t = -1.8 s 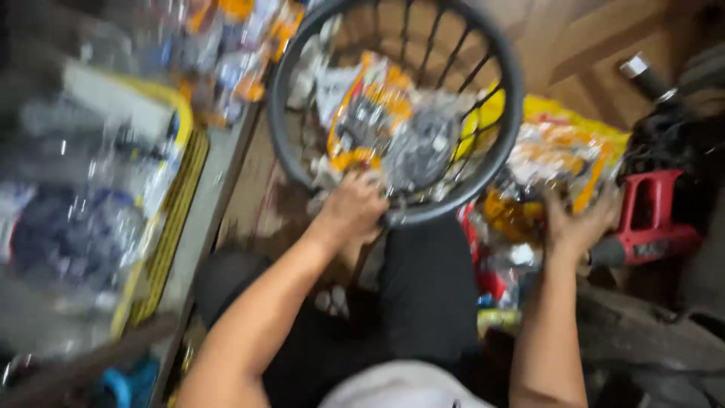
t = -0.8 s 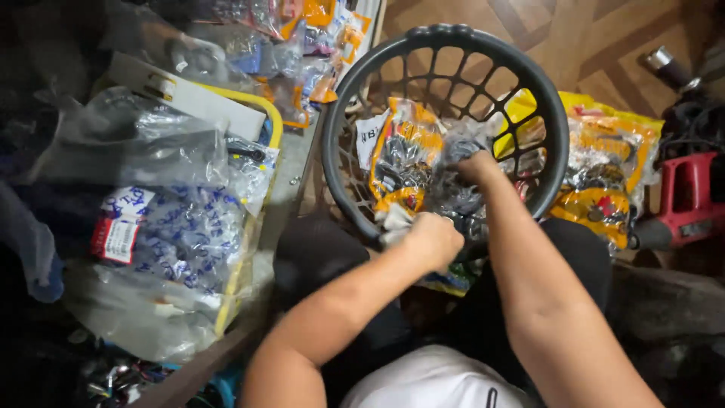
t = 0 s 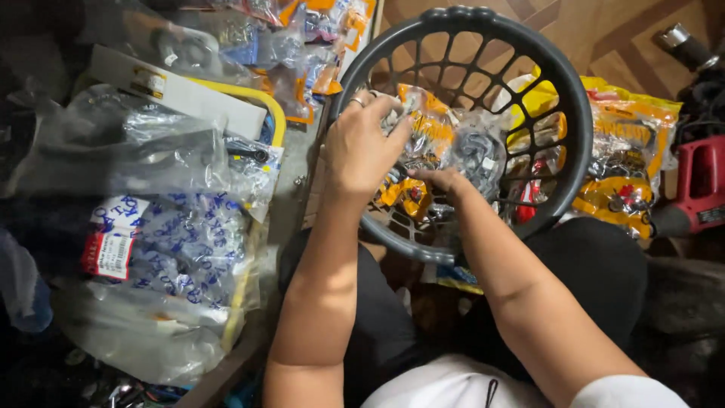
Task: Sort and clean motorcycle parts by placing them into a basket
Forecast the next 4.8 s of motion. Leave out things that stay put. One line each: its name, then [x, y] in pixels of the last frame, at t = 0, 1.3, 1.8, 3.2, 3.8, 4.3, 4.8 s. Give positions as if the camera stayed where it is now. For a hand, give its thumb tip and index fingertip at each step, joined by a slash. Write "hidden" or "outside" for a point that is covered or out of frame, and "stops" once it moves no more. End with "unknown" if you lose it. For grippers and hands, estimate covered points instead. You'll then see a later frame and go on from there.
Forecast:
light gray cleaning cloth: [385, 111] hidden [407, 107] [459, 142] [466, 167] [412, 112] [431, 120]
orange and clear parts packet: [417, 153] [461, 157] [470, 172] [547, 137] [504, 138] [460, 171] [553, 133]
left hand: [410, 123]/[400, 115] [440, 146]/[418, 120] [440, 164]/[458, 116] [450, 157]/[477, 134] [498, 200]/[526, 184] [418, 115]/[423, 82] [426, 127]/[430, 103]
right hand: [413, 173]/[429, 186] [475, 176]/[467, 161] [445, 187]/[446, 176] [583, 122]/[561, 130] [532, 130]/[511, 143] [462, 174]/[451, 204] [609, 110]/[581, 118]

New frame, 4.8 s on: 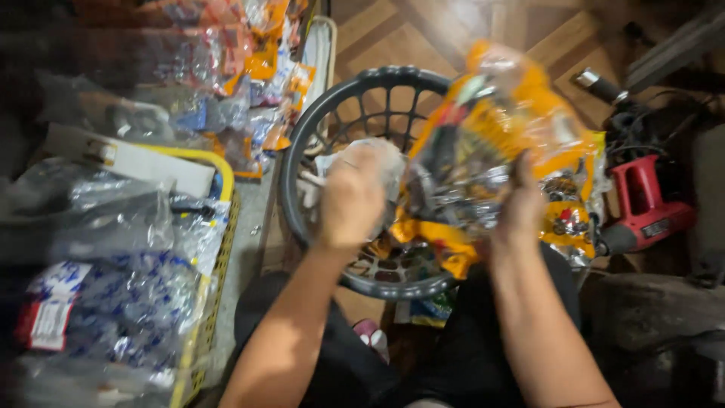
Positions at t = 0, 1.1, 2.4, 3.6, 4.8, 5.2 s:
light gray cleaning cloth: [368, 164] [386, 217] [298, 220] [341, 203] [314, 162] [274, 160]
orange and clear parts packet: [485, 164] [389, 161] [351, 208] [475, 160] hidden [565, 205]
translucent bag with black part: hidden [431, 191] [431, 191] [431, 191] [431, 191] [412, 173]
left hand: [363, 171]/[365, 149] [409, 223]/[410, 204] [320, 211]/[325, 194] [357, 202]/[349, 187] [334, 155]/[318, 133] [268, 134]/[271, 119]
right hand: [527, 140]/[510, 147] [386, 212]/[388, 168] [386, 254]/[350, 221] [527, 234]/[531, 181] [476, 162]/[478, 112] [423, 182]/[446, 167]

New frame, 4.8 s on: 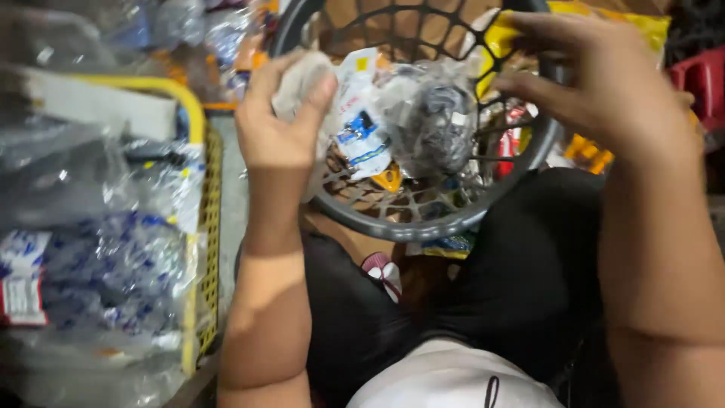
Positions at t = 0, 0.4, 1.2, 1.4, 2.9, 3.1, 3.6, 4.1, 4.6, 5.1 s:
light gray cleaning cloth: [304, 96] [251, 95] [311, 101] [337, 54] [295, 103] [368, 131] [300, 70] [429, 93] [288, 120] [266, 106]
translucent bag with black part: [436, 122] [418, 111] [399, 106] [379, 131] [343, 84] [402, 94] [363, 149] [513, 40] [362, 138] [370, 133]
left hand: [329, 86]/[306, 57] [238, 57]/[241, 36] [306, 62]/[300, 42] [362, 77]/[327, 22] [348, 107]/[308, 81] [390, 127]/[385, 108] [323, 113]/[307, 47] [433, 150]/[459, 96] [291, 83]/[265, 50] [302, 88]/[248, 55]
right hand: [506, 89]/[511, 20] [431, 121]/[457, 101] [412, 101]/[416, 86] [402, 124]/[390, 117] [360, 113]/[377, 57] [387, 90]/[375, 95] [379, 112]/[371, 120] [523, 54]/[505, 44] [382, 164]/[375, 134] [386, 168]/[374, 127]

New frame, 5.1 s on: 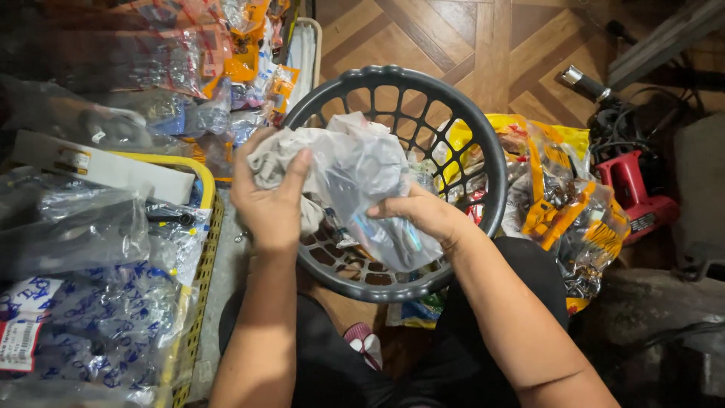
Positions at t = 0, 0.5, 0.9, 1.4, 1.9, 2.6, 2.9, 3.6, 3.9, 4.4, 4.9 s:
light gray cleaning cloth: [281, 168] [307, 146] [307, 168] [302, 161] [290, 155] [274, 159] [291, 161] [309, 166] [372, 153] [327, 140] [423, 177]
translucent bag with black part: [368, 190] [376, 194] [636, 153] [578, 196] [571, 203] [571, 220] stops
bubble-wrapped coiled part: hidden hidden [402, 191] [402, 191] [402, 191] [402, 191] [400, 193] [388, 198] [392, 173] [366, 179] [435, 133]
left hand: [311, 154]/[270, 129] [312, 161]/[303, 136] [301, 160]/[295, 128] [296, 154]/[290, 123] [289, 149]/[273, 119] [259, 136]/[246, 118] [292, 136]/[278, 114] [309, 145]/[301, 123] [388, 178]/[370, 148] [339, 159]/[318, 118] [413, 210]/[447, 194]
right hand: [380, 220]/[369, 185] [381, 227]/[369, 210] [604, 175]/[609, 156] [550, 233]/[594, 205] [553, 217]/[593, 194] [357, 169]/[355, 159] [394, 192]/[389, 183] [401, 185]/[396, 152] [385, 162]/[398, 132] [378, 170]/[374, 171] [422, 143]/[417, 133]

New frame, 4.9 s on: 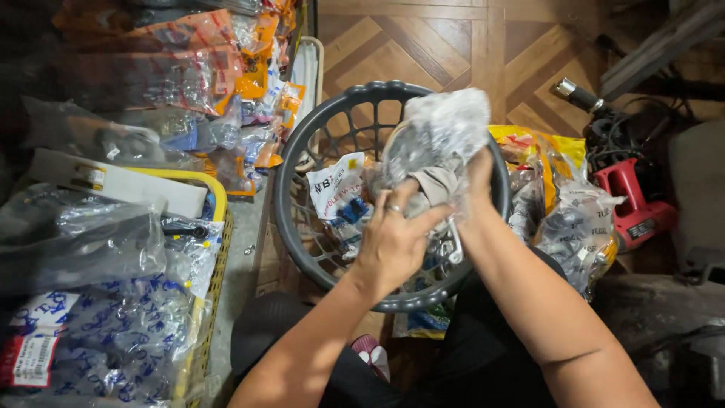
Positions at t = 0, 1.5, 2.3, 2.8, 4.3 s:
light gray cleaning cloth: [428, 190] [353, 225] [357, 230] [350, 194] [282, 182]
bubble-wrapped coiled part: [439, 147] [346, 141] [363, 121] [594, 119] [583, 240]
left hand: [418, 223]/[452, 207] [339, 165]/[342, 160] [363, 198]/[352, 158] [356, 188]/[354, 162] [281, 161]/[269, 134]
right hand: [425, 157]/[419, 146] [368, 184]/[362, 181] [385, 162]/[381, 159] [601, 126]/[607, 117] [354, 181]/[356, 179]

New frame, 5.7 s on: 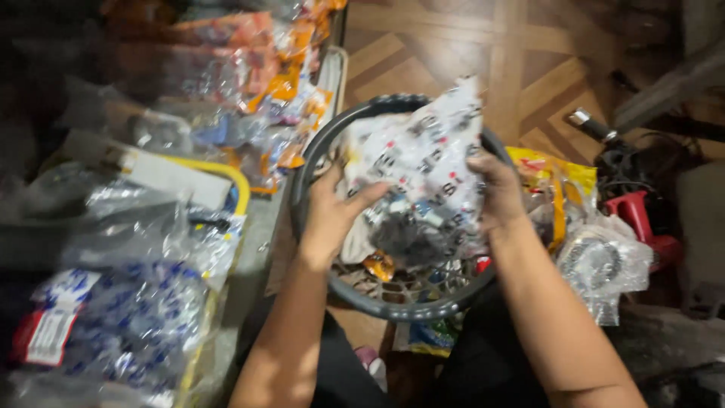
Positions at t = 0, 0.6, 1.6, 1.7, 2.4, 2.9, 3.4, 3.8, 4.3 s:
light gray cleaning cloth: [357, 232] [281, 190] [371, 157] [357, 150] [370, 246] [364, 204] [382, 156] [399, 181] [362, 163]
white MBi handle switch packet: [417, 176] [360, 162] [406, 120] [381, 130] [392, 135] [368, 124] [404, 108] [418, 105] [352, 185]
left hand: [391, 191]/[365, 159] [279, 145]/[250, 148] [387, 188]/[404, 156] [371, 184]/[392, 156] [394, 186]/[379, 155] [379, 169]/[349, 141] [380, 191]/[398, 162] [406, 216]/[422, 178] [352, 192]/[363, 150]
right hand: [470, 165]/[458, 149] [397, 223]/[390, 216] [406, 191]/[407, 194] [394, 204]/[404, 211] [427, 167]/[433, 152] [392, 205]/[387, 164] [442, 177]/[426, 150] [460, 160]/[447, 151] [405, 221]/[386, 203]

